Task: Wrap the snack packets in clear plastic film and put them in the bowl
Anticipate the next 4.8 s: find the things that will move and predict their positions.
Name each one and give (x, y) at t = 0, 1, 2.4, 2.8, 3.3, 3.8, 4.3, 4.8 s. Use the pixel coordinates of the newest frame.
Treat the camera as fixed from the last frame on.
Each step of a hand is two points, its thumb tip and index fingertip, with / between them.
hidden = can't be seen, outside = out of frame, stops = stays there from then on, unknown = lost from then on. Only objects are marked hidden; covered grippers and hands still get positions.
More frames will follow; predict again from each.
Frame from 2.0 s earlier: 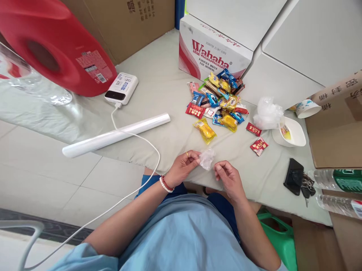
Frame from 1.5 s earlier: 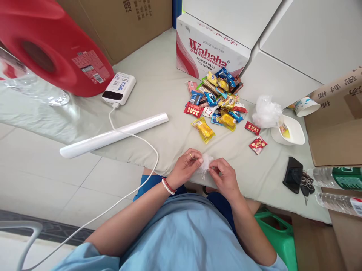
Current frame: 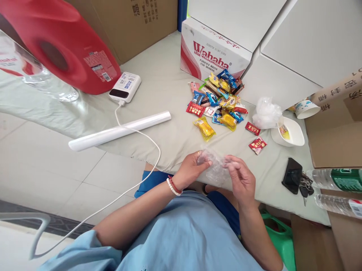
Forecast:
clear plastic film sheet: (215, 167) (212, 164) (209, 156) (220, 168) (212, 159) (214, 166) (200, 166) (210, 162)
left hand: (216, 163)/(210, 162) (198, 152)/(188, 162) (210, 170)/(203, 166) (207, 172)/(208, 172) (194, 164)/(193, 162) (187, 151)/(182, 155) (188, 146)/(183, 152) (198, 165)/(203, 164)
right hand: (230, 167)/(225, 168) (242, 173)/(243, 168) (217, 188)/(207, 185) (241, 159)/(241, 151) (228, 154)/(229, 154) (242, 155)/(244, 157) (212, 170)/(204, 166) (211, 138)/(211, 126)

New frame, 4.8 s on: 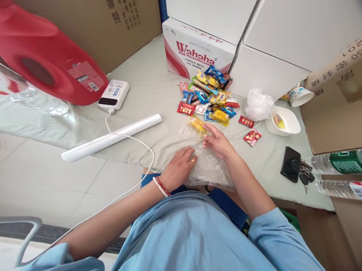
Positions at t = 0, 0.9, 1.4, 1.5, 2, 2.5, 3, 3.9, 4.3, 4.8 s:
yellow snack packet: (221, 117) (216, 114) (216, 135) (206, 151) (202, 154) stops
light blue snack packet: (209, 116) (209, 116) (209, 116) (209, 116) (210, 116) (230, 124) (206, 158) (209, 155) (205, 154) (209, 157)
left hand: (192, 164)/(198, 163) (194, 157)/(194, 142) (195, 157)/(194, 142) (194, 156)/(194, 142) (192, 154)/(193, 142) (192, 154)/(193, 141) unknown
right hand: (203, 135)/(202, 124) (223, 123)/(224, 115) (219, 145)/(220, 129) (210, 160)/(208, 145) (211, 124)/(210, 113) (232, 118)/(228, 121) (204, 158)/(204, 145) (203, 168)/(205, 144) (204, 162)/(206, 146) (203, 167)/(205, 148)

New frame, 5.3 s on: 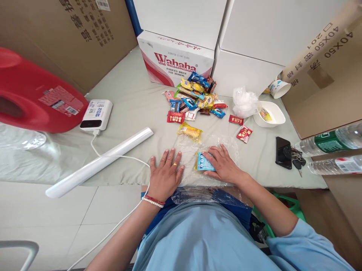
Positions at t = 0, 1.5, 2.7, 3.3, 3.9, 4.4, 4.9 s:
clear plastic film sheet: (208, 164) (210, 157) (200, 162) (204, 162) (212, 161) (203, 156) (213, 158)
yellow snack packet: (198, 164) (198, 164) (207, 166) (205, 164) (209, 162) (210, 160) (212, 158)
light blue snack packet: (206, 162) (208, 160) (206, 162) (204, 162) (208, 159) (202, 155) (213, 157)
left hand: (182, 166)/(182, 153) (186, 165)/(194, 159) (180, 152)/(181, 152) (196, 161)/(194, 163) (205, 173)/(210, 159) (206, 174)/(210, 164) (211, 163)/(210, 157)
right hand: (204, 174)/(202, 153) (229, 143)/(228, 139) (213, 180)/(198, 167) (210, 170)/(201, 172) (227, 156)/(229, 155) (209, 153)/(209, 157) (219, 157)/(215, 152)

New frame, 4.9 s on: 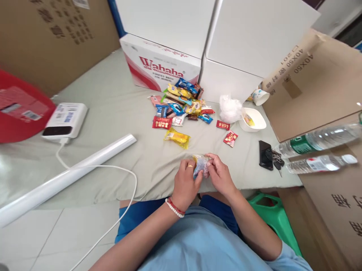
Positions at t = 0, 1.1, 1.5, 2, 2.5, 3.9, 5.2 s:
clear plastic film sheet: (201, 165) (251, 120) stops
yellow snack packet: (200, 165) (250, 120) stops
clear plastic film sheet: hidden hidden hidden (242, 105) (197, 170) (192, 191) (177, 168)
left hand: (200, 169)/(199, 163) (159, 178)/(166, 173) (158, 179)/(165, 174) (158, 181)/(166, 176) (194, 175)/(191, 174) (188, 174)/(182, 177) (157, 158)/(153, 163)
right hand: (208, 163)/(204, 158) (253, 118)/(255, 120) (252, 101)/(251, 103) (244, 103)/(245, 103) (205, 169)/(207, 172) (205, 187)/(204, 186) (202, 171)/(195, 171)

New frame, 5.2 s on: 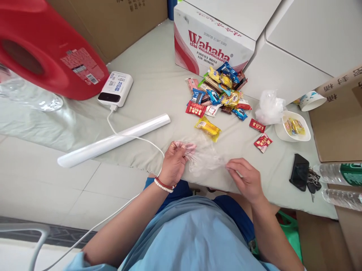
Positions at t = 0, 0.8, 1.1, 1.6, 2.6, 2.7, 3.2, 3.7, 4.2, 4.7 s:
clear plastic film sheet: (205, 160) (215, 165) (211, 167) (227, 153) (220, 177) (218, 177) (213, 177) (209, 167) (221, 166) (216, 165)
left hand: (189, 145)/(182, 148) (190, 146)/(187, 150) (190, 148)/(187, 154) (187, 127)/(184, 133) (204, 169)/(211, 165) (202, 163)/(205, 162) (193, 142)/(188, 154) (173, 132)/(170, 133) (206, 173)/(208, 166) (198, 150)/(200, 142)
right hand: (230, 170)/(223, 168) (219, 147)/(213, 139) (199, 143)/(194, 144) (254, 172)/(246, 169) (226, 170)/(221, 170) (221, 182)/(219, 167) (237, 158)/(236, 159) (238, 151)/(239, 152) (255, 147)/(256, 144) (240, 196)/(233, 196)

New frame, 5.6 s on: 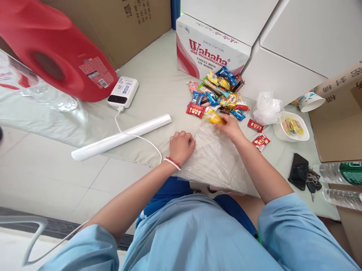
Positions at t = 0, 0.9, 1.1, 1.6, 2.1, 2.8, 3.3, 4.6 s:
yellow snack packet: (214, 118) (229, 180) (240, 181) (227, 144) (216, 150) stops
light blue snack packet: hidden hidden hidden hidden hidden (229, 118) (219, 146) (224, 148)
left hand: (193, 140)/(192, 143) (201, 140)/(201, 134) (200, 139)/(199, 128) stops
right hand: (216, 124)/(218, 118) (232, 190)/(226, 178) (242, 188)/(236, 177) (231, 152)/(226, 141) (231, 115)/(230, 112) (235, 118)/(238, 124) (227, 149)/(229, 140) (224, 157)/(225, 150)

